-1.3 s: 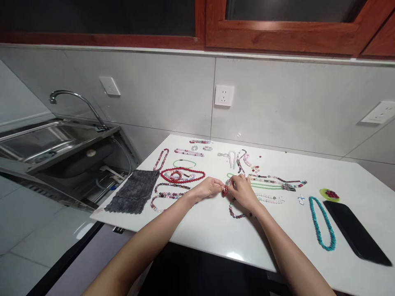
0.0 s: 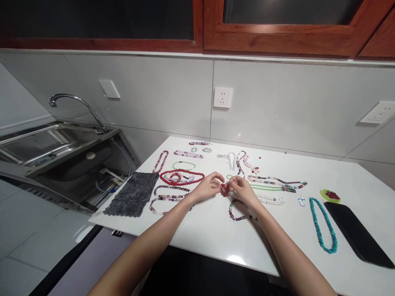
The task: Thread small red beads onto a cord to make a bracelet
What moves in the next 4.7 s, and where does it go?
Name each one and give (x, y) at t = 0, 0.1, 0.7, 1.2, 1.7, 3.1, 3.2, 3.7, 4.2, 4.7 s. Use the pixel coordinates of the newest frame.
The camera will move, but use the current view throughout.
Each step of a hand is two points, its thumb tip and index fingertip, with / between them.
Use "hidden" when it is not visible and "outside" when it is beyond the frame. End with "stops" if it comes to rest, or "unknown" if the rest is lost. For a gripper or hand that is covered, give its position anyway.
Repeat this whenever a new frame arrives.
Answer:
left hand: (221, 188)/(225, 182) (220, 190)/(226, 183) (222, 188)/(228, 191) (222, 186)/(223, 186) (220, 190)/(221, 188) (221, 198)/(224, 197) (221, 199)/(224, 197) (223, 199)/(225, 197) (225, 199)/(225, 197) (225, 187)/(224, 186)

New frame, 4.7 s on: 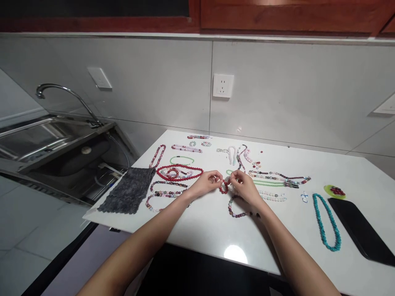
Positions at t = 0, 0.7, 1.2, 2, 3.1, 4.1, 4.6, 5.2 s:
left hand: (224, 184)/(224, 182) (223, 188)/(227, 178) (224, 184)/(228, 186) (224, 187)/(225, 188) (225, 185)/(225, 193) (227, 190)/(223, 198) (226, 188)/(223, 196) (223, 181)/(224, 187)
right hand: (233, 180)/(233, 182) (231, 180)/(230, 181) (231, 179)/(232, 180) (228, 183)/(229, 185) (228, 181)/(224, 184) (230, 183)/(228, 188) (235, 190)/(229, 191) (230, 183)/(225, 185)

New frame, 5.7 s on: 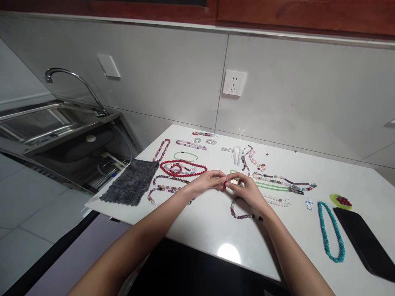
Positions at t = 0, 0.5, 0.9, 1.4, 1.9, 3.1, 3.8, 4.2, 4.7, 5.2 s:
left hand: (227, 180)/(229, 182) (228, 180)/(227, 181) (225, 182)/(223, 181) (224, 179)/(222, 178) (226, 180)/(226, 180) (228, 181)/(226, 182) (230, 186)/(230, 188) (227, 177)/(227, 178) (226, 185)/(225, 184) (223, 190)/(224, 189)

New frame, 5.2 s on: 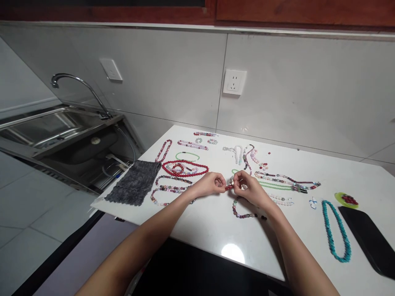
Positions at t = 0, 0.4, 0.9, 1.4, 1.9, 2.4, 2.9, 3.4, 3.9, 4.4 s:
left hand: (224, 190)/(226, 189) (224, 191)/(226, 190) (227, 192)/(228, 192) (230, 194)/(229, 194) (233, 192)/(230, 192) (229, 180)/(230, 180) (231, 182)/(232, 183) (229, 181)/(228, 177) (229, 183)/(231, 185) (229, 182)/(228, 181)
right hand: (237, 187)/(235, 184) (237, 189)/(237, 186) (237, 186)/(238, 186) (238, 185)/(239, 185) (238, 184)/(239, 184) (236, 179)/(240, 181) (231, 182)/(235, 184) (234, 183)/(236, 183) (231, 183)/(238, 185) (231, 181)/(240, 183)

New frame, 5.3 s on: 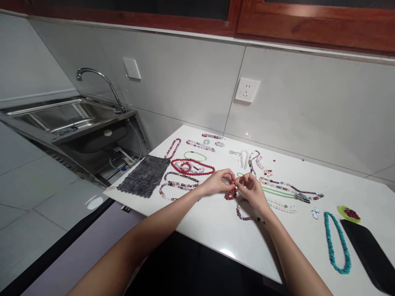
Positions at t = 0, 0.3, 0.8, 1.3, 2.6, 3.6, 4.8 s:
right hand: (238, 182)/(246, 184) (242, 179)/(242, 178) (238, 183)/(236, 183) (240, 183)/(238, 186) (238, 183)/(234, 185) (238, 183)/(237, 183) (239, 188)/(237, 189)

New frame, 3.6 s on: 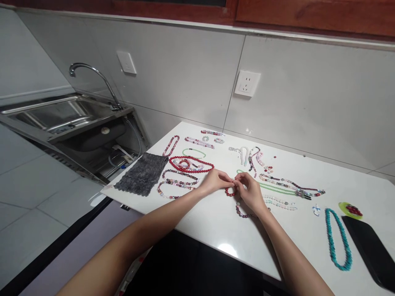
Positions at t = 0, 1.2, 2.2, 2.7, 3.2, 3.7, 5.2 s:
left hand: (235, 185)/(233, 183) (234, 179)/(232, 180) (234, 175)/(231, 175) (234, 176)/(231, 174) (234, 176)/(232, 174) (236, 178)/(234, 178) (234, 178)/(235, 178)

